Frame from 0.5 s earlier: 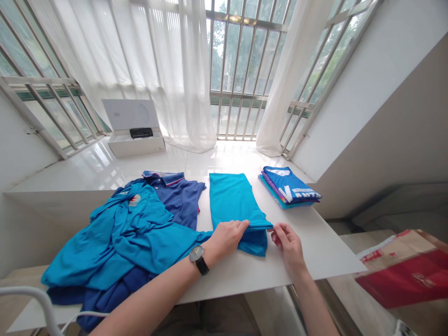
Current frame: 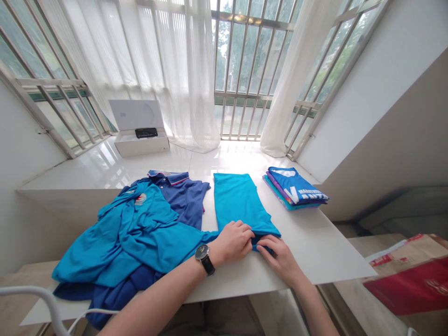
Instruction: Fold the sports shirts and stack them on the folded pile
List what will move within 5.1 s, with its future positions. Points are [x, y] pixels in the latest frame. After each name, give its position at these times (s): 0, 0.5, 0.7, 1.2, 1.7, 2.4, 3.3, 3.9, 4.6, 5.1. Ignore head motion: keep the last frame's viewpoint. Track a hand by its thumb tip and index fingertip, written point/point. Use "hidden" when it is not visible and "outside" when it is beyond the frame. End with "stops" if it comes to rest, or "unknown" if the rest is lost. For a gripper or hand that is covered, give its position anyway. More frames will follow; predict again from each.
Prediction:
left hand: [251, 243]/[252, 240] [252, 237]/[247, 240] [250, 236]/[251, 237] [253, 243]/[250, 245] [255, 243]/[256, 241] [254, 246]/[254, 246] [249, 243]/[251, 224] [235, 248]/[239, 234] [231, 227]/[230, 229] [231, 201]/[226, 207]
right hand: [259, 245]/[256, 247] [258, 243]/[257, 239] [259, 235]/[256, 237] [270, 237]/[272, 224] [271, 238]/[265, 237] [269, 247]/[264, 245] [249, 231]/[247, 218] [253, 233]/[259, 218] [261, 238]/[254, 229] [253, 203]/[253, 207]

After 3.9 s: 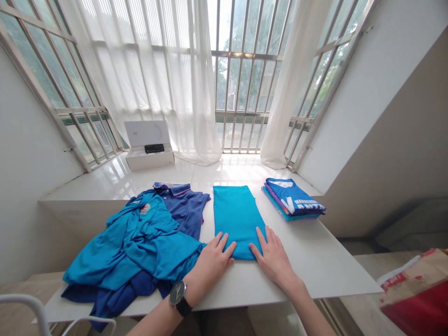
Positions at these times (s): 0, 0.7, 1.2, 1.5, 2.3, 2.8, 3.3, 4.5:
turquoise sports shirt with white logo: [238, 219] [238, 216] [238, 209] stops
left hand: [232, 258]/[236, 243] [227, 236]/[227, 238] [228, 210]/[224, 217] [227, 214]/[223, 218] [220, 209]/[217, 217] [219, 211]/[215, 219] [221, 211]/[223, 211] [223, 211]/[222, 215]
right hand: [250, 244]/[257, 228] [257, 248]/[250, 239] [249, 213]/[251, 218] [249, 212]/[252, 217] [249, 211]/[255, 219] [251, 213]/[260, 224] [252, 212]/[254, 208] [247, 212]/[249, 215]

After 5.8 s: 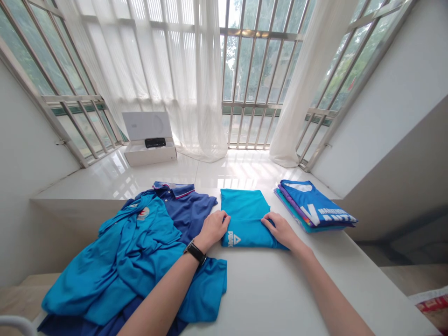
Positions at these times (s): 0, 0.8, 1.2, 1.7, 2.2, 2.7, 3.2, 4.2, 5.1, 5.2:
left hand: [229, 216]/[228, 221] [233, 221]/[235, 222] [235, 222]/[237, 223] [233, 218]/[231, 225] [231, 217]/[232, 221] [229, 218]/[230, 222] [229, 218]/[230, 221] [231, 219]/[230, 221] [232, 214]/[229, 218] [237, 214]/[235, 217]
right hand: [262, 219]/[264, 224] [265, 219]/[266, 223] [265, 218]/[266, 223] [264, 218]/[267, 223] [265, 217]/[268, 224] [273, 212]/[273, 218] [266, 218]/[268, 224] stops

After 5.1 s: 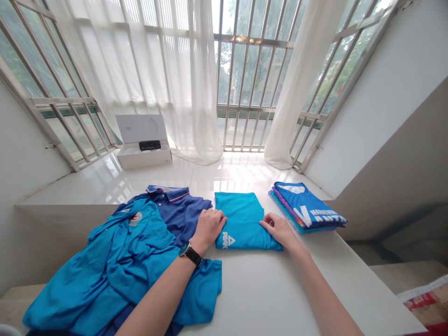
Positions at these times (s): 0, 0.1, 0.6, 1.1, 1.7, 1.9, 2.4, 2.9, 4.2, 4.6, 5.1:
turquoise sports shirt with white logo: [243, 221] [243, 221] [241, 221] [240, 220] [247, 227] [251, 230] [248, 233] [247, 239] stops
left hand: [226, 217]/[223, 221] [231, 218]/[229, 220] [246, 244]/[248, 227] [232, 234]/[232, 219] [255, 259]/[250, 234] [246, 242]/[245, 230] [243, 237]/[228, 238] [241, 254]/[242, 239] [239, 249]/[237, 237] [238, 249]/[235, 236] [233, 234]/[234, 219]
right hand: [260, 221]/[265, 225] [260, 221]/[264, 226] [251, 222]/[249, 214] [242, 229]/[247, 215] [260, 223]/[264, 227] [260, 225]/[269, 233] [255, 227]/[260, 223] [251, 227]/[253, 217] [256, 223]/[253, 217] [262, 219]/[259, 220] [261, 219]/[257, 216]

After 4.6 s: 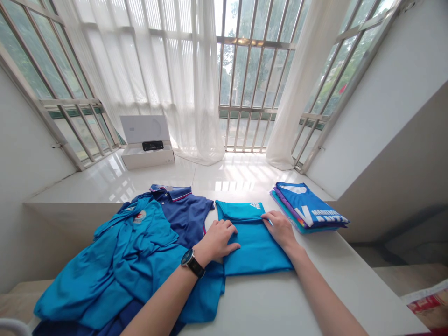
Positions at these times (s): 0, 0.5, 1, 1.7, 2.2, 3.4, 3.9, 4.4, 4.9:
turquoise sports shirt with white logo: [250, 237] [250, 237] [249, 237] [249, 236] [246, 222] stops
left hand: [240, 247]/[238, 235] [235, 232]/[236, 218] [235, 235]/[230, 228] [249, 279]/[252, 248] [232, 242]/[237, 236] [225, 217]/[221, 223] stops
right hand: [264, 219]/[261, 219] [263, 219]/[259, 216] [262, 219]/[259, 216] [265, 218]/[261, 215] [250, 240]/[248, 232] [262, 229]/[261, 231] [263, 217]/[270, 227] [258, 222]/[257, 222] [259, 223]/[263, 227]

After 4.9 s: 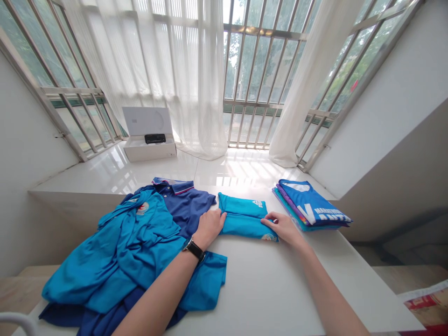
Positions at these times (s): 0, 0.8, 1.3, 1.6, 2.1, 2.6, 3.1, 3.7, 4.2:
left hand: [225, 214]/[220, 219] [240, 234]/[241, 234] [237, 223]/[235, 217] [246, 252]/[245, 224] [222, 219]/[228, 221] [232, 228]/[229, 215] [230, 229]/[232, 223] [229, 228]/[232, 225] [229, 226]/[226, 224]
right hand: [261, 219]/[264, 223] [264, 218]/[263, 221] [245, 235]/[246, 244] [257, 223]/[255, 225] [242, 248]/[239, 244] [254, 227]/[251, 218] [252, 230]/[249, 218] [258, 229]/[259, 228] [259, 222]/[260, 226]

